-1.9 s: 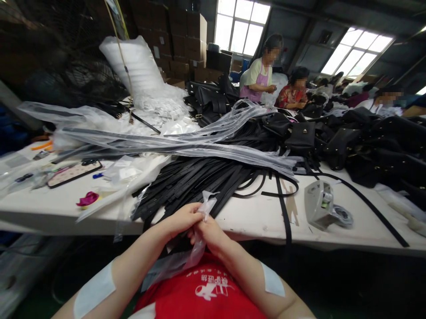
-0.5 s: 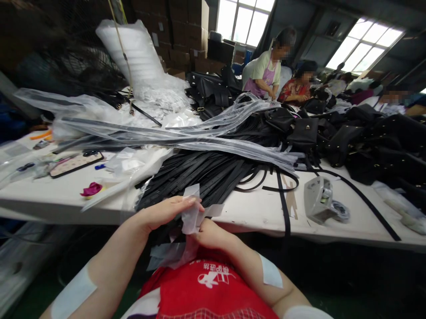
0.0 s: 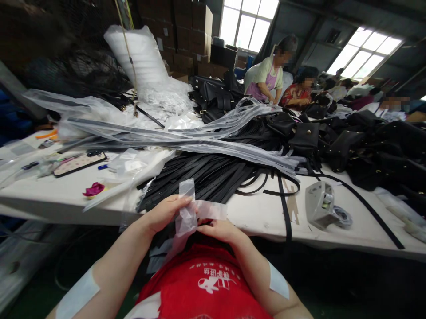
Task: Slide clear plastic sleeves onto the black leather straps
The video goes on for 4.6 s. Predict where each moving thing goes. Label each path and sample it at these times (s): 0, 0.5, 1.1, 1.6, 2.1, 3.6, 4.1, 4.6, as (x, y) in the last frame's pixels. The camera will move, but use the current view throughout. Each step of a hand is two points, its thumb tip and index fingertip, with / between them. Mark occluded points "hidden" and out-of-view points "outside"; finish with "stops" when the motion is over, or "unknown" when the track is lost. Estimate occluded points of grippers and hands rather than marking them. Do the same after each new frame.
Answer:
clear plastic sleeve: (184, 225) (182, 225) (187, 224) (202, 218) (215, 217) (219, 225) (219, 210) (219, 208)
left hand: (195, 199)/(196, 213) (200, 209)/(204, 220) (204, 200)/(209, 206) (218, 211)/(220, 217) (220, 226)/(226, 235) (220, 236)/(228, 242) (222, 220)/(229, 223) (218, 218)/(227, 220)
right hand: (197, 230)/(195, 216) (217, 199)/(215, 209) (230, 202)/(226, 188) (238, 230)/(236, 229) (231, 207)/(230, 211) (225, 218)/(229, 221) (232, 219)/(230, 202) (227, 208)/(228, 210)

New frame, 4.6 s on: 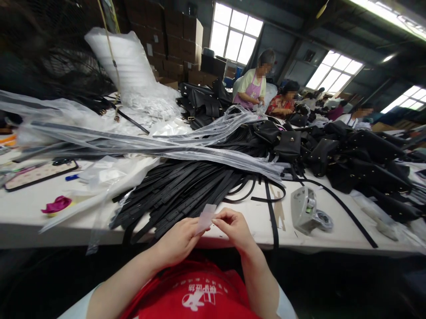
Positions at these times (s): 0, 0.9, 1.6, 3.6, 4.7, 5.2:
clear plastic sleeve: (204, 221) (204, 220) (206, 230) (177, 234) (191, 230) (174, 244)
black leather strap: hidden hidden hidden (209, 191) (229, 211) (211, 213)
left hand: (203, 232)/(212, 233) (208, 237)/(206, 244) (207, 242)/(201, 255) (187, 244)/(180, 255) (196, 242)/(186, 253) (204, 213)/(200, 225)
right hand: (213, 221)/(213, 222) (202, 233)/(211, 236) (206, 226)/(210, 231) (210, 178)/(209, 181) (221, 196)/(222, 207) (199, 224)/(197, 220)

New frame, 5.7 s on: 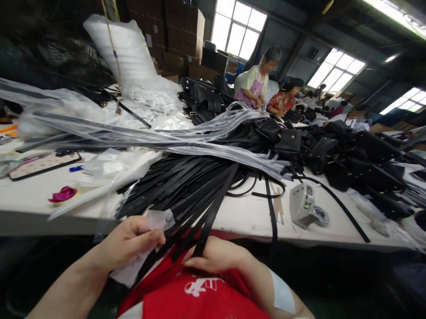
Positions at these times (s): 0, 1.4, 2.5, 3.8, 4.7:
clear plastic sleeve: (143, 246) (167, 243) (187, 218) (187, 226) (183, 226)
black leather strap: (205, 232) (191, 205) (205, 190) (203, 205) (204, 201)
left hand: (166, 230)/(165, 242) (178, 223)/(179, 207) (190, 200)/(195, 204) (186, 210)/(185, 222) (183, 211)/(183, 223)
right hand: (188, 265)/(182, 269) (189, 209)/(185, 203) (200, 185)/(197, 201) (205, 191)/(189, 197) (218, 177)/(205, 180)

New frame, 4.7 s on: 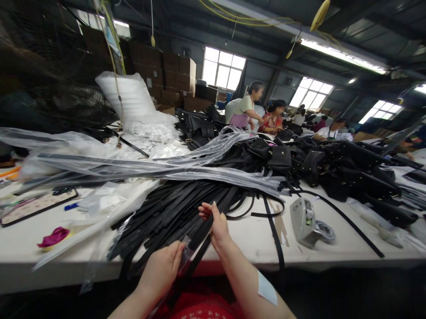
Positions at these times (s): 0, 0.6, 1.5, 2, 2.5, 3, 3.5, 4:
clear plastic sleeve: (181, 261) (183, 260) (188, 259) (193, 224) (204, 209) (208, 212) (211, 222) (203, 224)
black leather strap: (201, 229) (202, 233) (193, 247) (202, 203) (213, 190) (217, 198) (214, 217) (204, 223)
left hand: (181, 244)/(181, 258) (185, 241)/(183, 251) (188, 237)/(188, 246) (198, 193)/(198, 206) (213, 171)/(213, 186) (216, 167)/(217, 182) (226, 177)/(224, 192) (232, 167)/(227, 185)
right hand: (214, 202)/(201, 207) (214, 205)/(201, 208) (195, 225)/(183, 226) (209, 172)/(198, 171) (223, 152)/(209, 153) (222, 158)/(204, 162) (282, 113)/(273, 112) (283, 112)/(267, 116)

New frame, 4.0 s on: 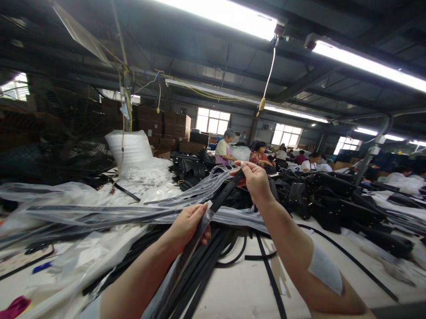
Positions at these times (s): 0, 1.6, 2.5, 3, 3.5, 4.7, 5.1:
clear plastic sleeve: (186, 259) (178, 251) (191, 247) (191, 284) (189, 208) (156, 211) (156, 211)
black leather strap: (188, 259) (180, 250) (193, 248) (191, 284) (189, 208) (156, 211) (156, 211)
left hand: (211, 203)/(209, 220) (207, 180)/(209, 195) (209, 196)/(214, 205) unknown
right hand: (241, 162)/(234, 164) (215, 157)/(211, 162) (186, 242)/(178, 256) (293, 200)/(290, 200) (265, 198)/(264, 198) outside (91, 260)/(97, 248)

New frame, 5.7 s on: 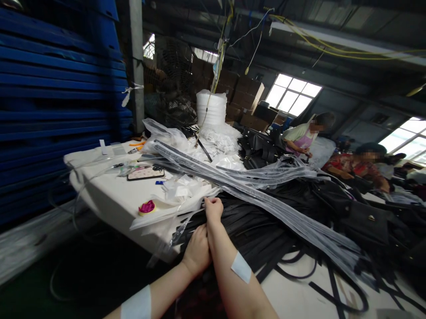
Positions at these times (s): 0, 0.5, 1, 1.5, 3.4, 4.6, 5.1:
clear plastic sleeve: (190, 214) (180, 215) (189, 219) (237, 225) (235, 310) (250, 288) (264, 283)
left hand: (212, 241)/(216, 228) (213, 239)/(216, 230) (211, 239)/(218, 232) (221, 239)/(222, 232) (205, 285)/(199, 283) (250, 275)/(245, 267) unknown
right hand: (208, 197)/(208, 199) (193, 205)/(197, 207) (213, 208)/(210, 214) (251, 233)/(247, 244) (268, 272)/(253, 265) (262, 281)/(262, 291) (271, 299)/(264, 291)

